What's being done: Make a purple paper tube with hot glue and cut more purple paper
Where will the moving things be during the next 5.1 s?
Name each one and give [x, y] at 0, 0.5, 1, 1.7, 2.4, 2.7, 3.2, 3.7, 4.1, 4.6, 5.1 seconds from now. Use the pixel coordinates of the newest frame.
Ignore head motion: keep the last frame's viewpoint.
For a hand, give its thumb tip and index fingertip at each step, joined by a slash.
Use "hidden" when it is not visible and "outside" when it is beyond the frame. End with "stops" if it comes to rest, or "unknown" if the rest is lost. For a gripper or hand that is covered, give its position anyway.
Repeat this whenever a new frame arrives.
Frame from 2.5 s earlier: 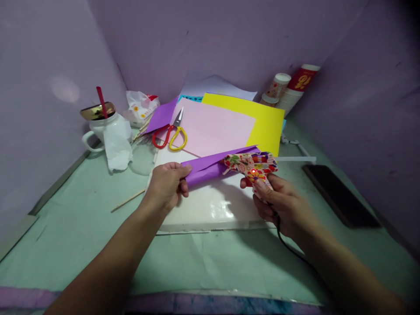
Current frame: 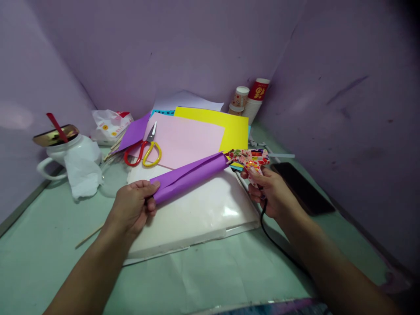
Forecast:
purple paper tube: [188, 178] [184, 178] [185, 178] [187, 181] [195, 186] [195, 187] [190, 180] [200, 177] [200, 178] [195, 177] [195, 177]
floral hot glue gun: [251, 160] hidden hidden [257, 155] stops
left hand: [162, 183]/[151, 189] [159, 181]/[146, 191] [158, 181]/[147, 192] [158, 182]/[146, 193] [165, 186]/[153, 195] [163, 187]/[149, 197] [143, 172]/[138, 169] [180, 186]/[180, 172] [179, 187]/[179, 175] [179, 186]/[180, 173] [186, 189]/[189, 175]

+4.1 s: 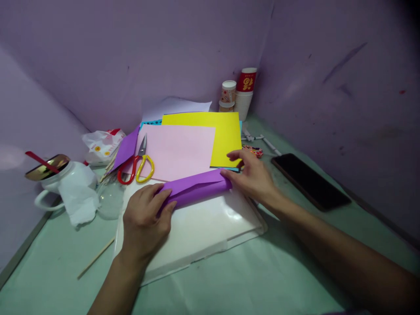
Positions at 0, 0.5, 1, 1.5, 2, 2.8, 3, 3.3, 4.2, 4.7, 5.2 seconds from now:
purple paper tube: [193, 189] [188, 190] [188, 189] [193, 187] [192, 187] [182, 193] [176, 197] [183, 192] [189, 188] [189, 193] [184, 192]
left hand: [172, 203]/[171, 190] [172, 201]/[171, 188] [179, 204]/[181, 188] [185, 203]/[192, 186] [183, 203]/[191, 186] [176, 199]/[165, 174] [207, 212]/[203, 186] [179, 208]/[175, 186] [145, 197]/[142, 184] [157, 210]/[149, 202] [148, 209]/[142, 209]
right hand: [222, 171]/[224, 162] [205, 188]/[194, 185] [206, 189]/[196, 187] [229, 174]/[223, 165] [236, 160]/[236, 169] [213, 186]/[223, 194] [212, 187]/[220, 194] [215, 184]/[225, 191] [226, 178]/[236, 181] [226, 165]/[234, 175] [245, 164]/[254, 167]

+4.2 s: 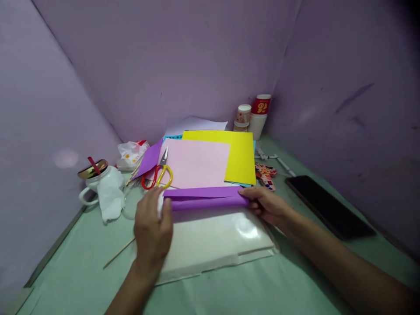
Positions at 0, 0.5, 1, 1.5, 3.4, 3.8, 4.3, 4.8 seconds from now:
purple paper tube: [205, 199] [204, 203] [200, 201] [201, 198] [225, 210] [224, 210] [225, 211] [227, 212]
floral hot glue gun: [265, 173] [265, 173] [266, 173] hidden [211, 229] [210, 227] [213, 228] [216, 228]
yellow paper sheet: [236, 151] [236, 151] [236, 151] hidden [236, 161] stops
left hand: [168, 202]/[165, 190] [176, 214]/[169, 207] [168, 213]/[163, 212] [167, 213]/[165, 209] [187, 219]/[185, 219] [187, 220]/[185, 220] [187, 220]/[186, 219] [189, 223]/[188, 223]
right hand: [239, 192]/[250, 197] [240, 181]/[247, 191] [258, 181]/[267, 185] unknown

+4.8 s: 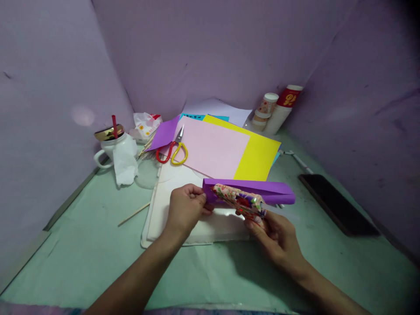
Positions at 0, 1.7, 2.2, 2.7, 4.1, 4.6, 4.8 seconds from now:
purple paper tube: [249, 192] [231, 180] [217, 176] [226, 182] [232, 182] stops
floral hot glue gun: [243, 201] [319, 152] [290, 163] hidden [276, 171] stops
left hand: [206, 197]/[207, 196] [193, 186]/[189, 184] [186, 182]/[180, 178] [192, 185]/[186, 182] [199, 183]/[195, 188] stops
right hand: [248, 221]/[244, 227] [318, 162]/[314, 163] [295, 156]/[289, 157] unknown

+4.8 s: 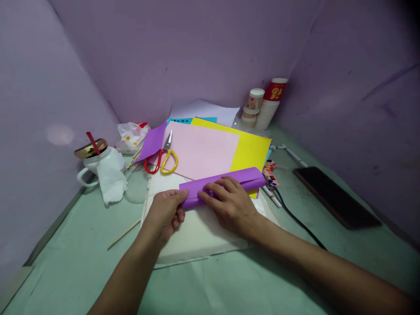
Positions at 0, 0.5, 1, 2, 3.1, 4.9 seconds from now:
left hand: [191, 191]/[184, 200] [192, 193]/[185, 202] [196, 194]/[182, 199] [204, 215]/[222, 191] [194, 200]/[197, 184] [190, 194]/[177, 200]
right hand: [211, 199]/[200, 194] [258, 167]/[257, 168] [254, 180]/[258, 187] [246, 190]/[253, 194] [253, 189]/[266, 194] [260, 178]/[258, 180]

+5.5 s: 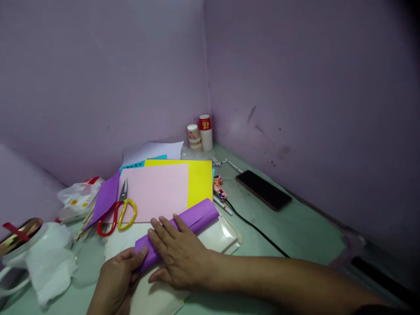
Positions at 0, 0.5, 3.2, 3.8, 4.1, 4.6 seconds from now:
purple paper tube: [178, 230] [175, 234] [166, 213] [181, 207] [163, 224] [172, 220]
left hand: [151, 251]/[139, 259] [152, 246]/[134, 263] [129, 243]/[120, 240] [155, 249]/[137, 230] [174, 258]/[157, 232] [169, 263]/[169, 231]
right hand: [144, 284]/[149, 231] [195, 222]/[201, 195] [197, 228]/[195, 187] [192, 232]/[190, 210] [179, 261]/[169, 238] [185, 255]/[173, 231]

